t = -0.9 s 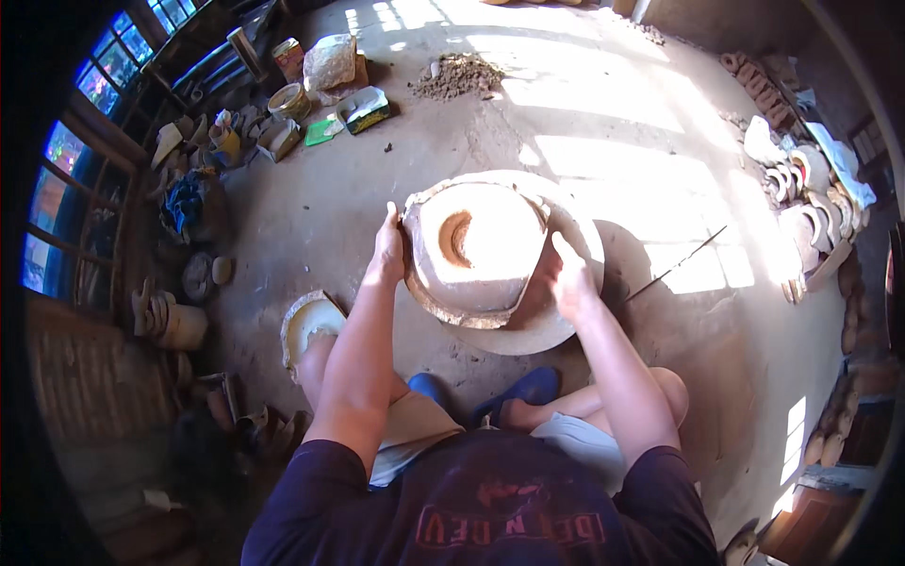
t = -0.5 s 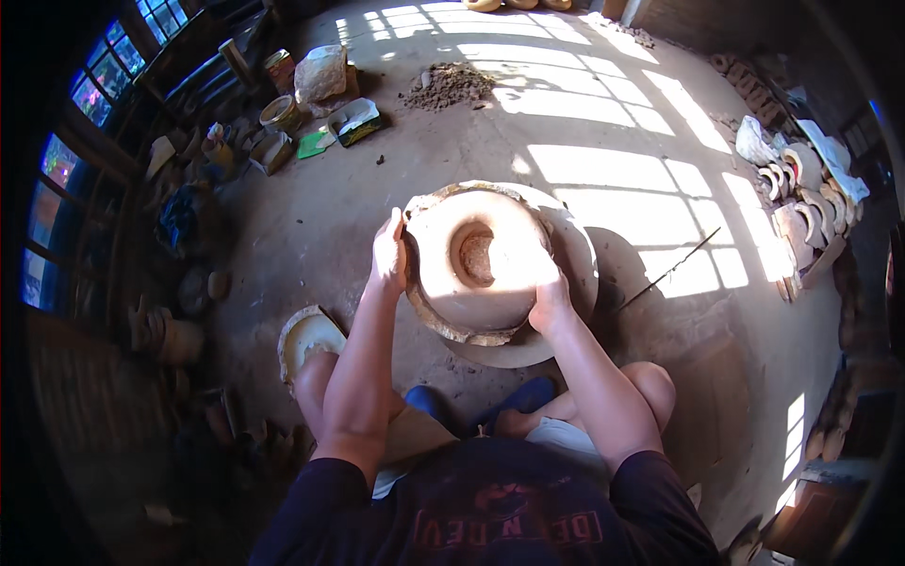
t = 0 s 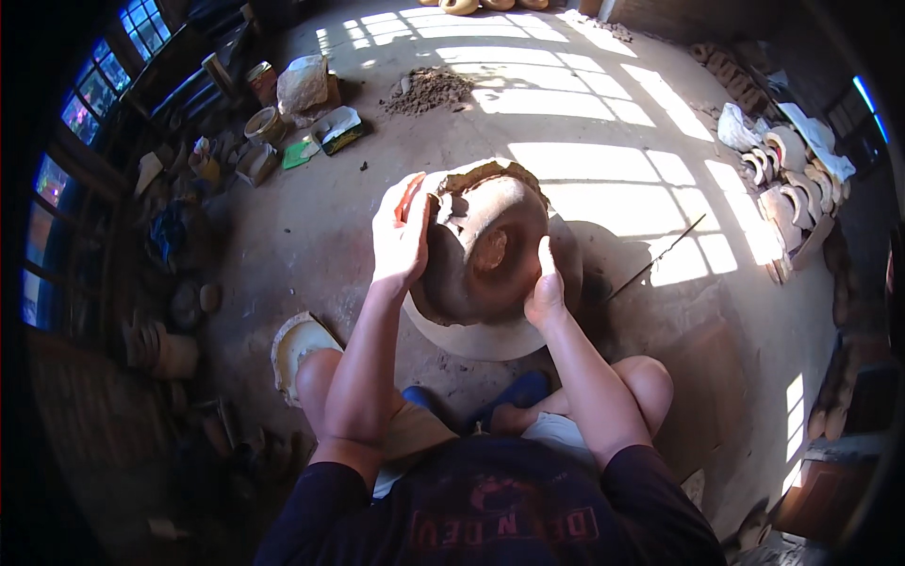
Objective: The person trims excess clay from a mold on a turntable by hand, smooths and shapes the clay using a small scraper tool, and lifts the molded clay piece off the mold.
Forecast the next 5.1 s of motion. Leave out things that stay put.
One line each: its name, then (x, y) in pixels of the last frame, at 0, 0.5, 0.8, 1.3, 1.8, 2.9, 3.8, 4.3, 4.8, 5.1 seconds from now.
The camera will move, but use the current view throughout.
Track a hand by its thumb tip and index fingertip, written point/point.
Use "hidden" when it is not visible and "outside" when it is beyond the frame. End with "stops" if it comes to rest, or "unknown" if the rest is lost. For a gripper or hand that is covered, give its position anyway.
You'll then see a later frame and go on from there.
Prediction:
plaster mold with ring-shaped clay piece: (478, 243) (497, 259) (511, 272) (527, 289) (531, 289) (536, 291) (541, 286) (531, 276) (515, 271) (494, 242)
left hand: (424, 196)/(421, 177) (443, 227)/(443, 199) (462, 259)/(474, 226) (497, 292)/(517, 257) (499, 293)/(522, 260) (507, 279)/(529, 248) (514, 268)/(531, 240) (504, 268)/(508, 231) (484, 289)/(471, 262) (473, 253)/(452, 216)
right hand: (547, 241)/(523, 235) (569, 247)/(522, 242) (578, 250)/(524, 243) (588, 267)/(535, 252) (588, 270)/(537, 254) (596, 278)/(549, 257) (611, 237)/(593, 231) (580, 214)/(555, 216) (564, 204)/(540, 212) (538, 184)/(513, 192)

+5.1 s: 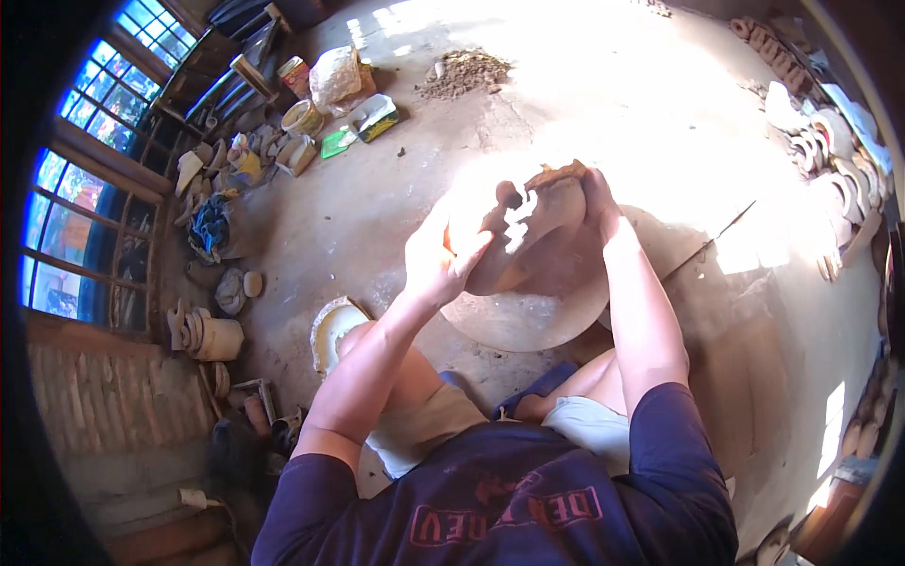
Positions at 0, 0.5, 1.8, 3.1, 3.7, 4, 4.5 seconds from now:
plaster mold with ring-shaped clay piece: (520, 226) (517, 225) (506, 237) (503, 239) (504, 244) (510, 236) (512, 250)
left hand: (489, 239)/(468, 202) (488, 226)/(474, 198) (517, 309)/(497, 270) (504, 312)/(480, 273) (525, 318)/(500, 285) (450, 198)/(471, 192) (436, 194)/(451, 192)
right hand: (570, 165)/(545, 174) (561, 165)/(541, 170) (503, 275)/(525, 253) (511, 277)/(526, 254) (493, 298)/(545, 258) (514, 292)/(568, 258) (514, 306)/(558, 272)

